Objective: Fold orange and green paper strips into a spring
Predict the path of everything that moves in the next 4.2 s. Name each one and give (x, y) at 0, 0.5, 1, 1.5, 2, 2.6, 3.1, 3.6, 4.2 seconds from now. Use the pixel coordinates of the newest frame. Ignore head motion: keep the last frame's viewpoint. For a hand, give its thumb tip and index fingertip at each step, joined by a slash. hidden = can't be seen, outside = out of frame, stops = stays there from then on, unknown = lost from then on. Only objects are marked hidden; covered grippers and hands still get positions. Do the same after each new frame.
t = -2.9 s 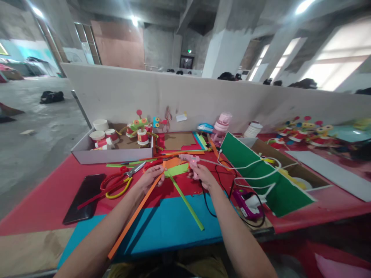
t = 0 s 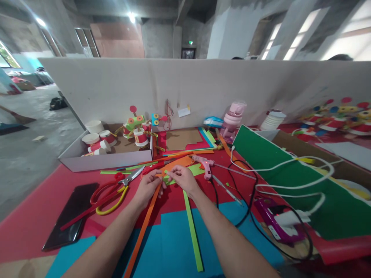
green paper strip: (191, 223) (191, 222) (190, 222) (190, 222) (190, 222) (195, 219) (196, 218) (198, 217) (199, 221)
right hand: (166, 171)/(170, 175) (165, 172)/(171, 176) (165, 172)/(171, 176) (166, 172)/(171, 176) (166, 172)/(171, 176) (167, 172)/(168, 173) (167, 174)/(169, 174) (172, 164)/(169, 170) (164, 175)/(165, 177)

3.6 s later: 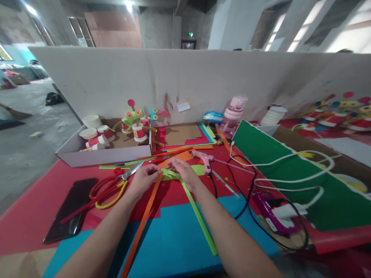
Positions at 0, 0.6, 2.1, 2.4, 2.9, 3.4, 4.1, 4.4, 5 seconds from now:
orange paper strip: (144, 220) (144, 220) (186, 150) (199, 170) (205, 166) (193, 158) (195, 158) (194, 160) (198, 163)
green paper strip: (197, 211) (198, 214) (153, 134) (163, 142) (158, 153) stops
left hand: (163, 171)/(161, 173) (164, 172)/(163, 174) (155, 164)/(152, 165) (163, 167)/(159, 169) (164, 169)/(160, 171) (164, 170)/(160, 172) (166, 172)/(162, 175) stops
right hand: (171, 159)/(168, 165) (163, 170)/(165, 172) (174, 159)/(169, 164) (164, 166)/(165, 169) (162, 173)/(164, 173) (162, 170)/(164, 174) (163, 172)/(164, 173) stops

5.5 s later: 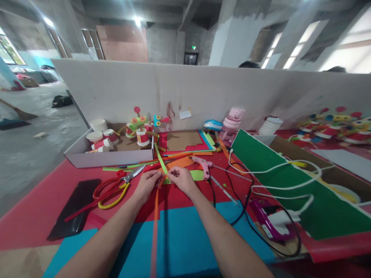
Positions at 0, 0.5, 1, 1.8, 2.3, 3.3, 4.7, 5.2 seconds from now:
orange paper strip: (155, 222) (123, 170) (141, 147) (151, 153) (151, 152) (153, 148) (154, 148) (156, 150)
green paper strip: (161, 159) (165, 157) (171, 157) (193, 159) (184, 165) (197, 202) (113, 194) (110, 187)
right hand: (166, 175)/(169, 176) (167, 171)/(169, 173) (166, 173)/(170, 174) (168, 171)/(170, 173) (165, 175)/(167, 177) (167, 170)/(169, 172) (166, 172)/(166, 173) (161, 180)/(164, 179)

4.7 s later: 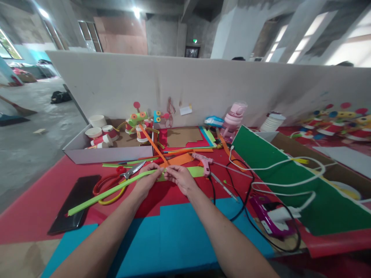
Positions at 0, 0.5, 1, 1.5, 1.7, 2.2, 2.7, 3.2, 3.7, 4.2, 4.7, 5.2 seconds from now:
orange paper strip: (154, 144) (156, 146) (187, 154) (182, 159) (181, 158) (181, 159) (196, 167) (194, 169) (202, 194) (147, 200) (114, 178) (117, 167)
green paper strip: (113, 190) (110, 183) (144, 145) (153, 145) (149, 146) (152, 149) (153, 148) (154, 148) (153, 148) (158, 143) (159, 145) (161, 145)
right hand: (166, 168)/(166, 169) (161, 177)/(164, 175) (166, 168)/(171, 169) (165, 167)/(169, 170) (164, 168)/(167, 171) (164, 167)/(168, 170) (166, 169)/(166, 166) (164, 172)/(166, 170) (164, 169)/(165, 170) (167, 167)/(168, 168) (164, 169)/(167, 170) (165, 170)/(168, 172)

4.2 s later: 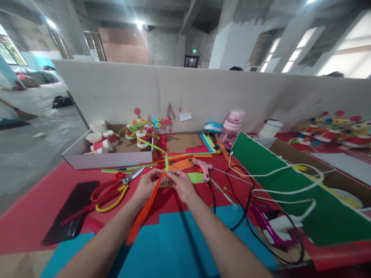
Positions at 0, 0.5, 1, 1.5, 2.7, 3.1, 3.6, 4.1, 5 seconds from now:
orange paper strip: (146, 208) (113, 184) (117, 173) (133, 161) (148, 151) (149, 151) (150, 151) (149, 151) (158, 149)
green paper strip: (158, 148) (159, 151) (161, 151) (165, 150) (190, 165) (187, 171) (207, 187) (121, 222) (111, 184)
left hand: (168, 179)/(166, 176) (165, 175)/(162, 178) stops

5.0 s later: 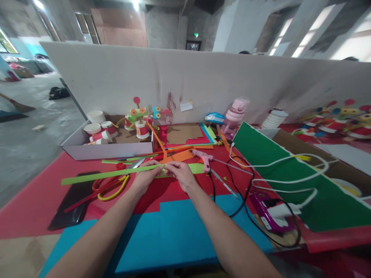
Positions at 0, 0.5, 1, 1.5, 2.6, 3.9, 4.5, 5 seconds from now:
orange paper strip: (158, 139) (159, 139) (176, 138) (180, 150) (190, 133) (194, 153) (197, 171) (133, 216)
green paper strip: (111, 174) (109, 174) (128, 145) (142, 141) (149, 155) (156, 141) stops
left hand: (165, 166)/(162, 170) (166, 167)/(163, 169) (167, 167)/(163, 172) (166, 166)/(163, 171) (145, 152)/(141, 157) (166, 165)/(163, 168) stops
right hand: (166, 164)/(165, 165) (166, 167)/(168, 167) (165, 166)/(169, 166) (166, 165)/(170, 166) (177, 164)/(181, 165) (165, 167)/(166, 167) stops

